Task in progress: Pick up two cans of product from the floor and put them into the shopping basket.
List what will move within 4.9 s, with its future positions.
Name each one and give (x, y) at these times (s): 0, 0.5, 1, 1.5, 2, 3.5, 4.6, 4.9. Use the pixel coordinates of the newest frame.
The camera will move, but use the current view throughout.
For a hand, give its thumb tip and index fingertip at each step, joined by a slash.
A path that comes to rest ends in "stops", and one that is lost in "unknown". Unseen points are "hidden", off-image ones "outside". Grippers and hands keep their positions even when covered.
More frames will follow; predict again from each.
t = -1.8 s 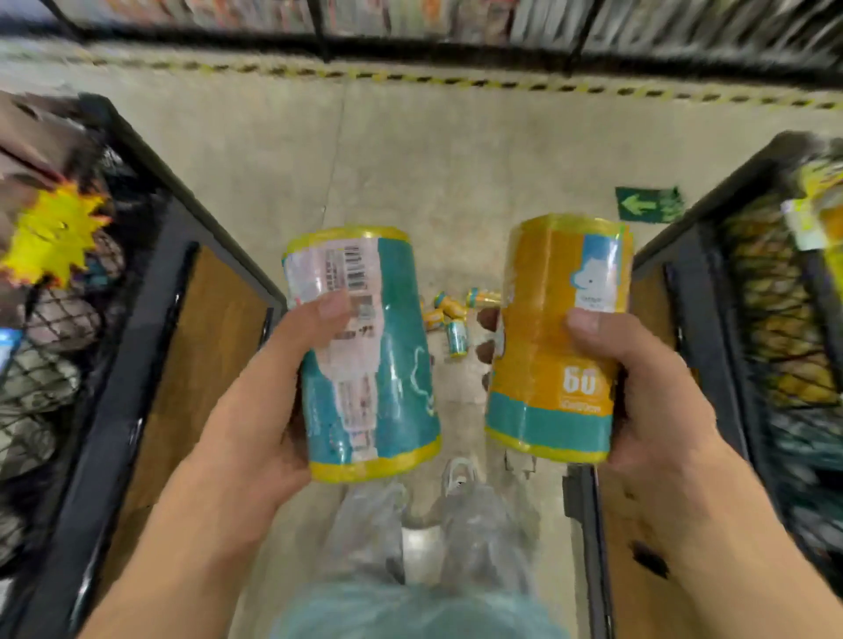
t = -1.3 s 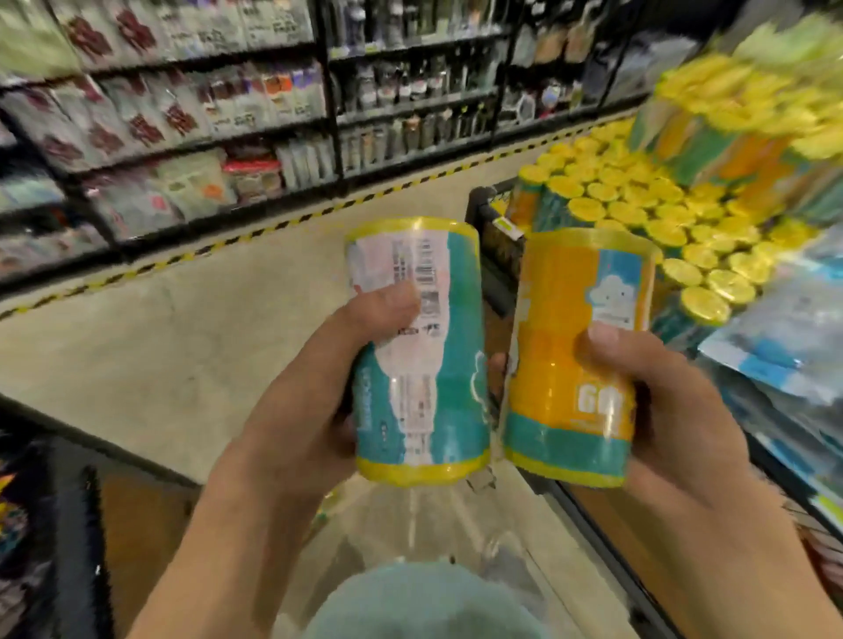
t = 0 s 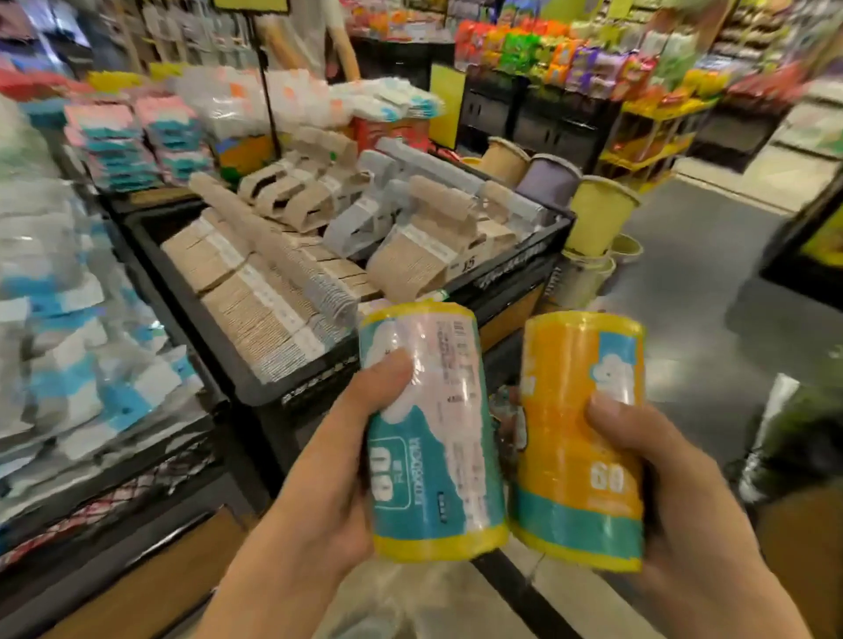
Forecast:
teal can with yellow ends: (432, 432) (641, 346) (753, 300) (743, 263) (708, 198) (533, 370) (497, 405) (495, 398)
orange can with teal band: (580, 439) (699, 362) outside outside (768, 173) (559, 353) (535, 426) (532, 426)
right hand: (641, 463)/(544, 382) (412, 310)/(427, 313) outside outside (771, 176)/(748, 174) (566, 365)/(548, 355) (539, 432)/(517, 422) (538, 430)/(518, 422)

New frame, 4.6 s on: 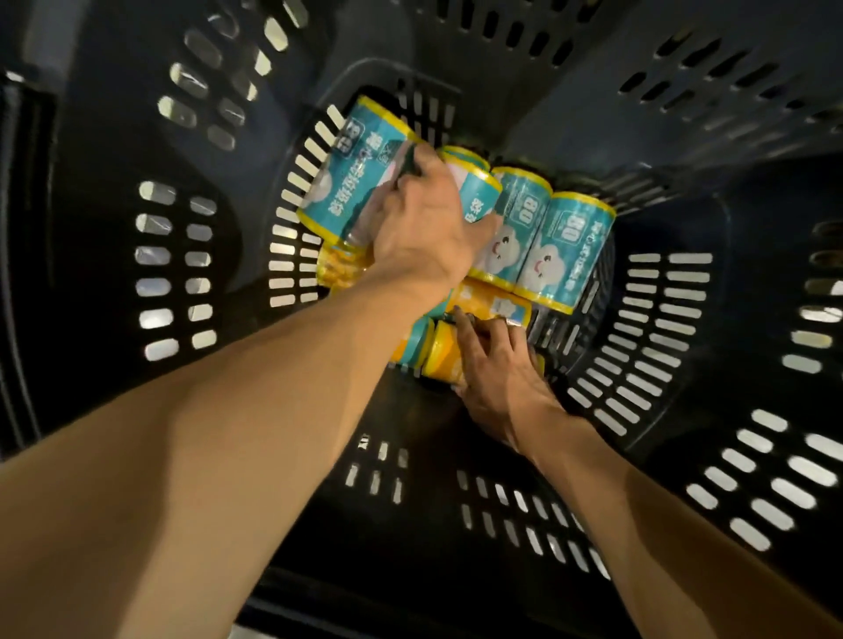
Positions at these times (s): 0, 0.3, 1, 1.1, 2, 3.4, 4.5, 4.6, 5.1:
teal can with yellow ends: (461, 195) (487, 173) (446, 185) (446, 185) (454, 185) hidden hidden hidden hidden
teal can with yellow ends: (356, 169) (356, 169) (368, 161) (367, 163) (382, 154) hidden hidden hidden hidden
left hand: (498, 209)/(419, 143) (500, 200)/(475, 119) (447, 237)/(344, 130) (434, 239)/(333, 140) (396, 188)/(349, 149) unknown
right hand: (456, 373)/(463, 296) (462, 369)/(466, 298) (493, 323)/(499, 280) (491, 299)/(508, 252) (416, 180)/(480, 172) unknown

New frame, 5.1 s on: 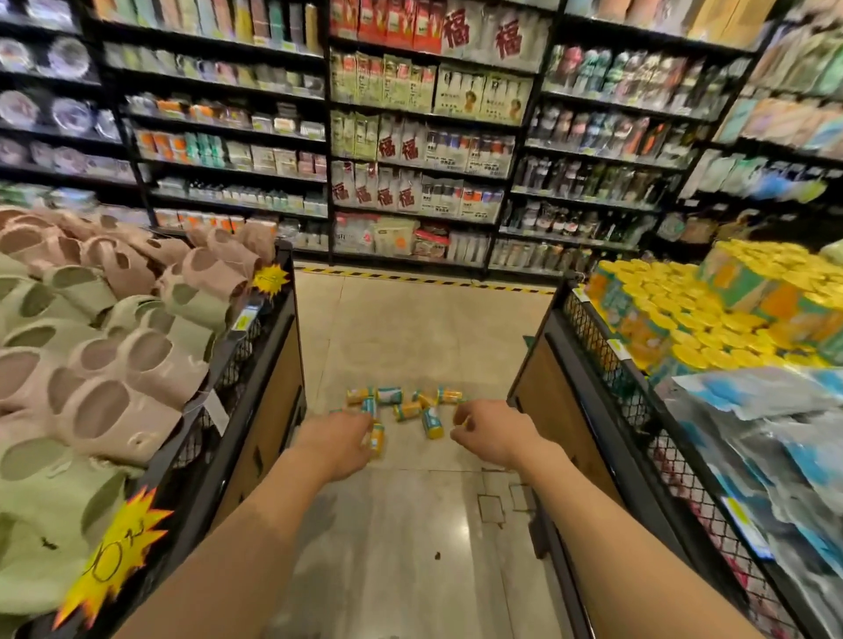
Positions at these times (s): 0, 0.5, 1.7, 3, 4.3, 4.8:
orange can with teal band: (350, 460) (350, 460) (350, 460) (365, 374) (531, 240) outside
orange can with teal band: (375, 441) (375, 441) (375, 441) (397, 373) (576, 268) outside
left hand: (372, 443)/(368, 423) (385, 339)/(380, 332) (358, 451)/(356, 437) (368, 383)/(365, 369) (554, 239)/(561, 243) outside
right hand: (450, 430)/(455, 422) (434, 334)/(433, 333) (386, 429)/(373, 429) (396, 380)/(393, 366) (576, 247)/(583, 258) outside

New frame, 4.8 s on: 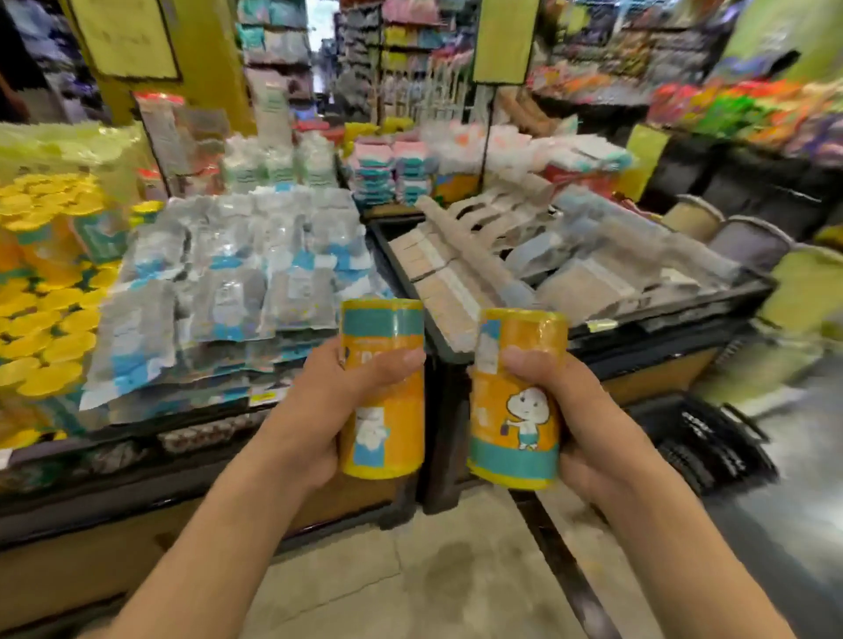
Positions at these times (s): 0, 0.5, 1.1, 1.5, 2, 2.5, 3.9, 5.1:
orange can with teal band: (382, 387) (642, 303) outside outside outside outside (672, 448) (660, 452)
orange can with teal band: (518, 398) (806, 362) outside outside outside outside (700, 444) (684, 449)
left hand: (420, 365)/(414, 348) (683, 286)/(684, 281) outside outside outside outside (679, 440)/(659, 441) (662, 453)/(652, 450)
right hand: (498, 368)/(473, 356) (796, 323)/(773, 330) outside outside outside outside (687, 439)/(690, 441) (677, 449)/(674, 446)

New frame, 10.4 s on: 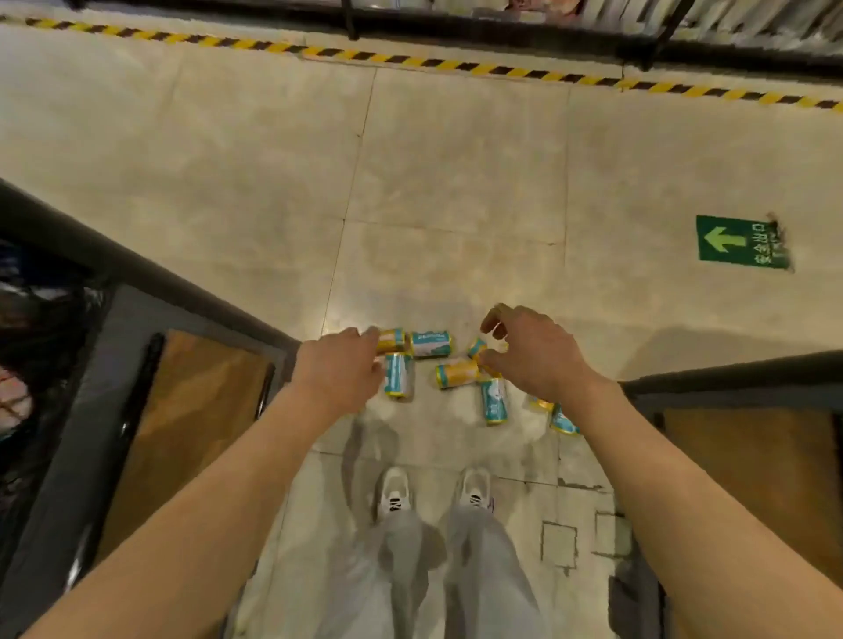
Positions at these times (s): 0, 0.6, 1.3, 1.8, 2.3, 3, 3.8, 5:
orange can with teal band: (351, 390) (351, 390) (348, 388) (363, 381) (388, 376) (384, 357) hidden hidden
orange can with teal band: (460, 374) (460, 374) (456, 375) (453, 370) (435, 374) (491, 362) hidden hidden
left hand: (383, 355)/(374, 335) (372, 388)/(349, 378) (367, 385)/(341, 373) (380, 384)/(360, 373) (403, 380)/(389, 361) (397, 362)/(411, 352) unknown
right hand: (481, 354)/(482, 330) (448, 388)/(448, 366) (447, 396)/(441, 367) (442, 387)/(440, 359) (428, 371)/(421, 368) (493, 347)/(460, 344) unknown

